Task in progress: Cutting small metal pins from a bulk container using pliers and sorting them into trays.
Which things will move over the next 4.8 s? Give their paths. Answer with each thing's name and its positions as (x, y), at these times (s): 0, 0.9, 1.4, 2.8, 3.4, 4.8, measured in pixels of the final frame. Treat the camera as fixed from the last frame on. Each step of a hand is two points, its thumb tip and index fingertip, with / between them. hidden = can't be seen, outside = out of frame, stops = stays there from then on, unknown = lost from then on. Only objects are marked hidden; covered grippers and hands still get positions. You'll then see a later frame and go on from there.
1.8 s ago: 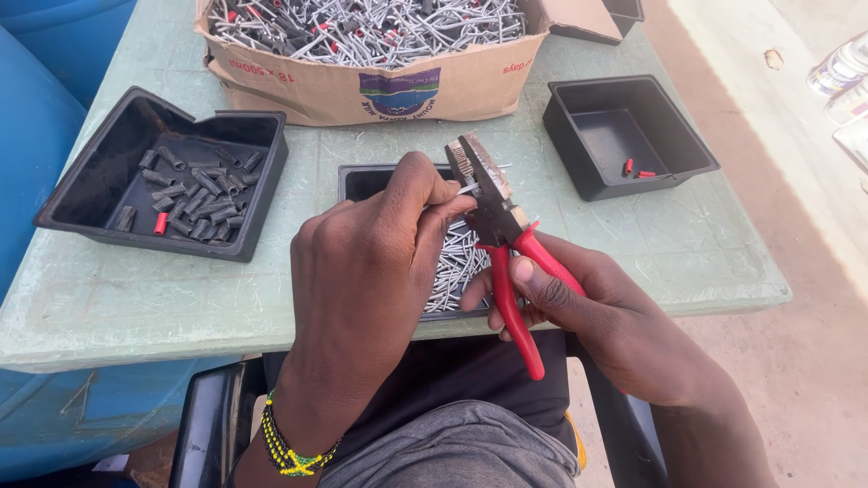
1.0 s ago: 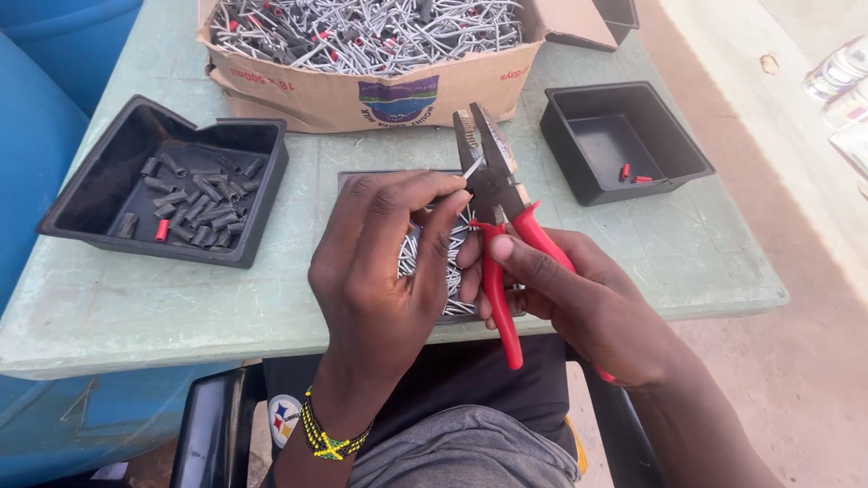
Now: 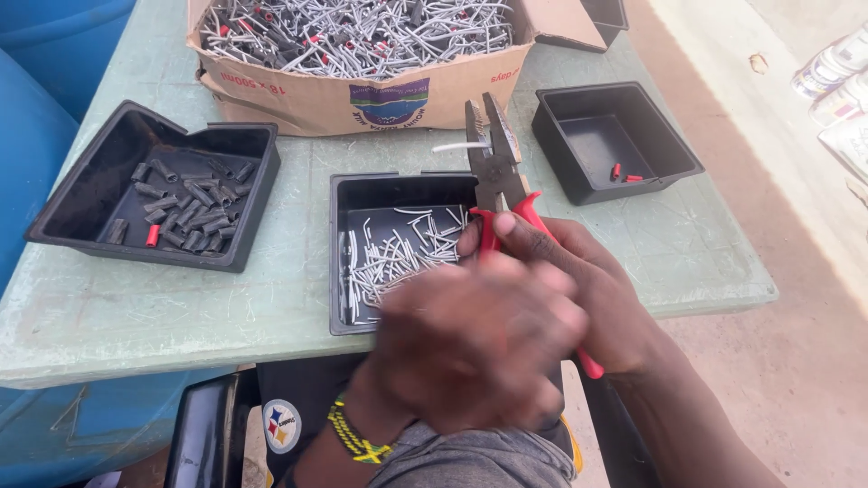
red-handled pliers: (503, 206) (483, 216) (482, 216) (465, 211) (465, 219) (450, 211)
curved metal pin: (461, 145) (437, 167) (441, 165) (431, 163) (425, 171) (410, 145)
left hand: (556, 361)/(562, 317) (618, 481)/(623, 400) (605, 455)/(618, 418) (621, 458)/(585, 394) (609, 399)/(564, 412) (389, 123)/(383, 168)
right hand: (504, 216)/(471, 248) (483, 208)/(474, 264) (475, 210)/(455, 271) (445, 210)/(469, 260) (438, 224)/(476, 267) (435, 210)/(387, 259)

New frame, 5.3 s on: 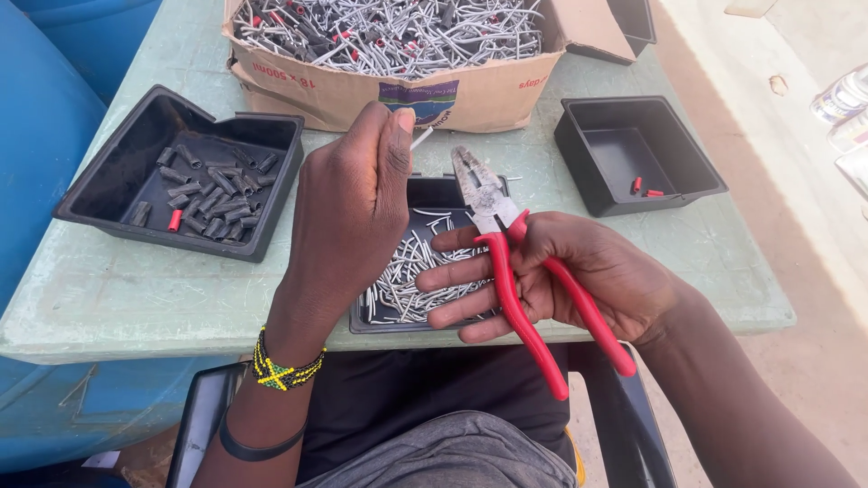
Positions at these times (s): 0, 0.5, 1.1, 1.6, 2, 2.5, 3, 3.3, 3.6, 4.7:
red-handled pliers: (500, 228) (489, 221) (542, 207) (569, 229) (562, 235) (556, 234) (507, 196) (523, 196) (518, 211) (505, 212)
black tray of metal pins: (429, 253) (429, 253) (429, 253) (485, 276) (484, 277) (480, 281) (432, 231) stops
long curved metal pin: hidden hidden hidden (488, 181) (481, 181) (466, 159) (447, 129) (426, 87) (476, 117) (463, 155)
left hand: (403, 120)/(389, 169) (392, 120)/(380, 165) (387, 136)/(389, 150) (448, 186)/(441, 193) (448, 195)/(474, 181) (440, 174)/(460, 180) (389, 127)/(419, 127) (399, 107)/(410, 100) (412, 148)/(432, 139) (419, 176)/(410, 190)
right hand: (510, 250)/(434, 250) (488, 236)/(470, 304) (546, 209)/(501, 251) (566, 229)/(532, 277) (558, 238)/(526, 274) (551, 238)/(516, 273) (506, 195)/(466, 214) (528, 243)/(477, 213) (537, 270)/(480, 235) (514, 228)/(483, 236)

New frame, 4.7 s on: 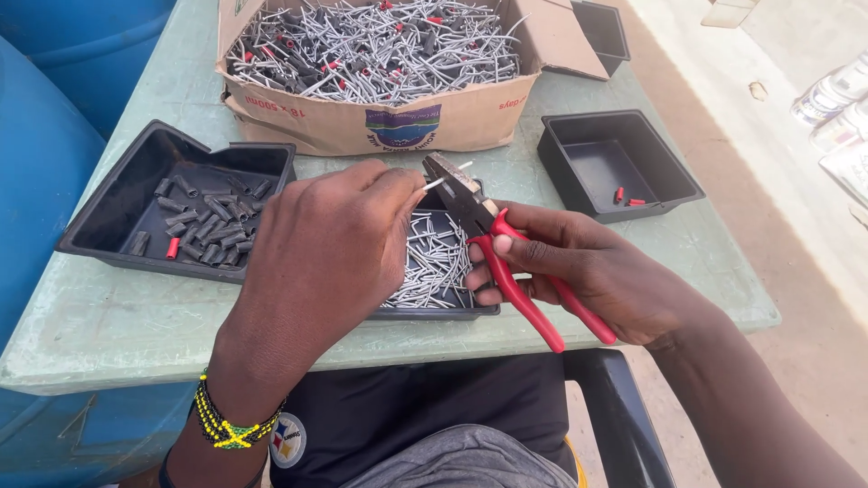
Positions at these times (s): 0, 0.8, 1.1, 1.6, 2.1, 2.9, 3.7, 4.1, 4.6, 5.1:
red-handled pliers: (487, 228) (487, 225) (491, 223) (496, 227) (494, 218) (493, 207) (480, 218) (488, 215) (468, 217) (492, 180)
long curved metal pin: (445, 176) (451, 187) (459, 172) (465, 182) (460, 176) (455, 157) (433, 168) (442, 154) (427, 152) (456, 118)
left hand: (404, 197)/(396, 211) (411, 200)/(398, 230) (411, 209)/(415, 216) (416, 206)/(417, 219) (411, 199)/(417, 211) (618, 398)/(649, 360) (642, 445)/(604, 376) (641, 447)/(587, 406) (608, 399)/(549, 403) (580, 327)/(589, 297)
right hand: (496, 243)/(468, 251) (491, 233)/(460, 260) (498, 222)/(451, 234) (499, 222)/(464, 250) (535, 259)/(474, 228) (481, 226)/(464, 248) (461, 226)/(472, 288) (465, 221)/(485, 257) (450, 216)/(469, 261) (497, 211)/(493, 214)

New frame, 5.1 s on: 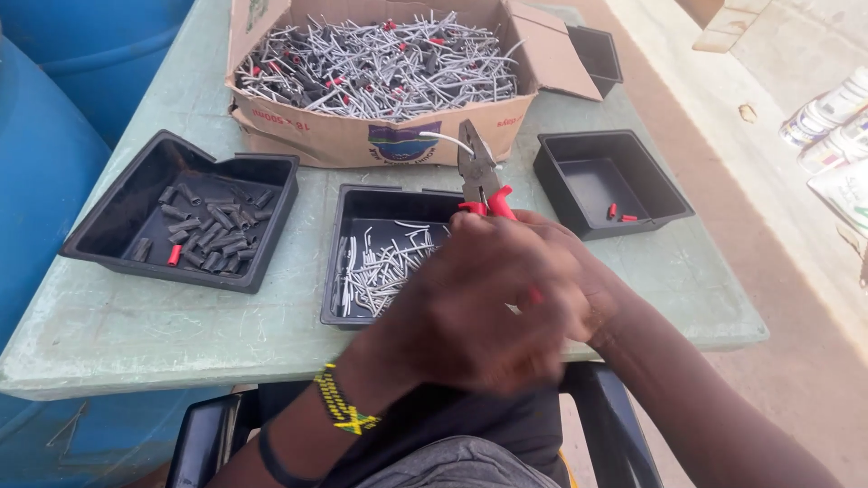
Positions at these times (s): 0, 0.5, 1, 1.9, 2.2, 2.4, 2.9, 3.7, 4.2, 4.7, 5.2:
red-handled pliers: (486, 198) (455, 236) (463, 236) (487, 221) (486, 218) (489, 211) (510, 202) (560, 180) (561, 227) (580, 231) (491, 196)
black tray of metal pins: (397, 255) (397, 255) (397, 255) (397, 255) (397, 255) (397, 255) (397, 255) (401, 262) (469, 297) (382, 298) (412, 285)
long curved metal pin: (452, 138) (420, 187) (424, 185) (436, 177) (440, 174) (423, 171) hidden hidden hidden hidden hidden
left hand: (566, 340)/(575, 311) (412, 160)/(386, 201) (405, 161)/(401, 203) (425, 176)/(396, 205) (411, 179)/(419, 200) (405, 181)/(407, 190) (376, 184)/(399, 170) (331, 199)/(319, 183) (402, 272)/(393, 248) (298, 269)/(300, 236) (335, 260)/(335, 227)
right hand: (490, 228)/(486, 231) (442, 263)/(402, 254) (468, 283)/(391, 260) (497, 253)/(504, 260) (489, 238)/(446, 239) (507, 218)/(434, 232) (528, 207)/(449, 230) (575, 200)/(504, 202) (568, 247)/(526, 243) (540, 275)/(547, 268) (497, 234)/(503, 224)

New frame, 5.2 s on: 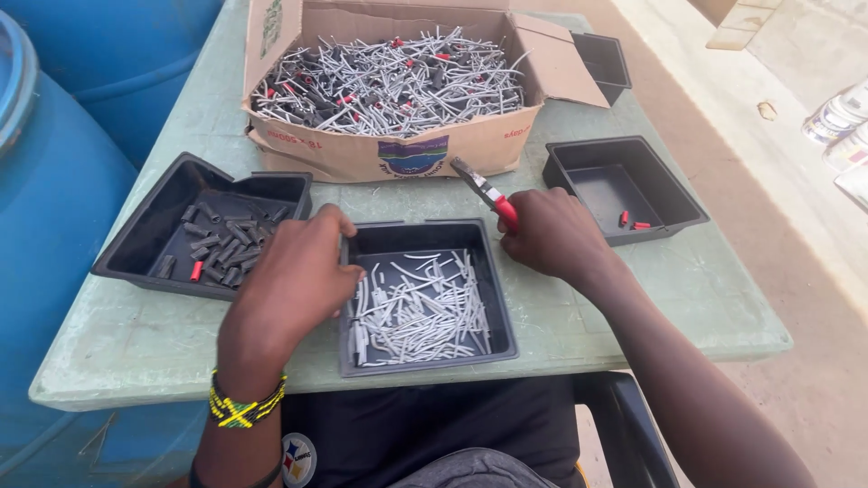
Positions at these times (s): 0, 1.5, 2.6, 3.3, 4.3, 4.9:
red-handled pliers: (500, 205) (516, 264) (511, 270) (502, 261) (500, 247) (490, 238)
black tray of metal pins: (423, 294) (454, 291) stops
bent metal pin: hidden (449, 203) (474, 230) (466, 221) (472, 202) (464, 201)
left hand: (349, 271)/(348, 239) (389, 236)/(411, 190) (430, 256)/(446, 262) (446, 266)/(437, 269) (449, 217)/(447, 236) (464, 203)/(445, 222)
right hand: (507, 242)/(513, 232) (522, 305)/(479, 261) (510, 297)/(494, 308) (463, 269)/(508, 330) (478, 257)/(491, 294) (476, 233)/(462, 279)

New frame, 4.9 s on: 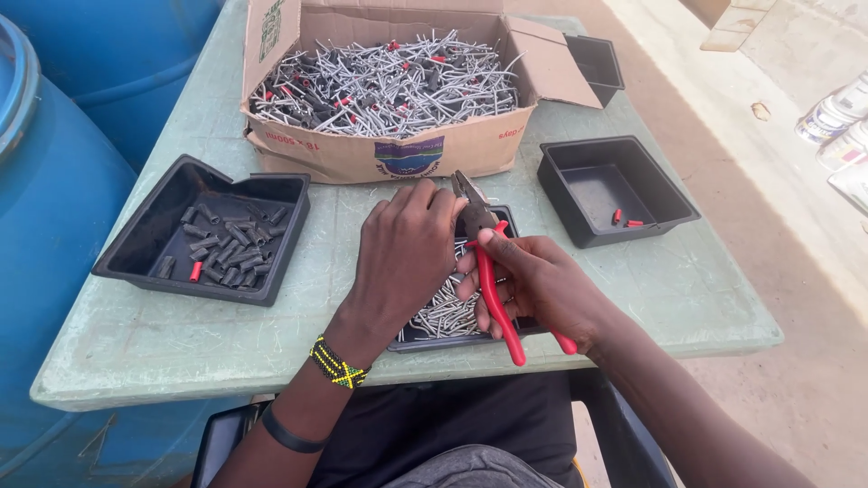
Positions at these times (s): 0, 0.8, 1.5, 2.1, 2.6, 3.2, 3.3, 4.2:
red-handled pliers: (488, 235) (483, 235) (497, 230) (501, 218) (528, 216) (588, 184) (575, 190) (522, 253)
left hand: (463, 200)/(445, 219) (454, 185)/(442, 229) (425, 167)/(434, 217) (451, 192)/(468, 222) (446, 241)/(454, 228) (373, 245)/(421, 225) (369, 246)/(419, 226) (405, 81)/(411, 100)
right hand: (475, 229)/(461, 275) (485, 230)/(447, 268) (504, 231)/(475, 280) (525, 214)/(547, 277) (557, 219)/(544, 250) (599, 193)/(602, 233) (583, 200)/(573, 233) (464, 115)/(464, 110)

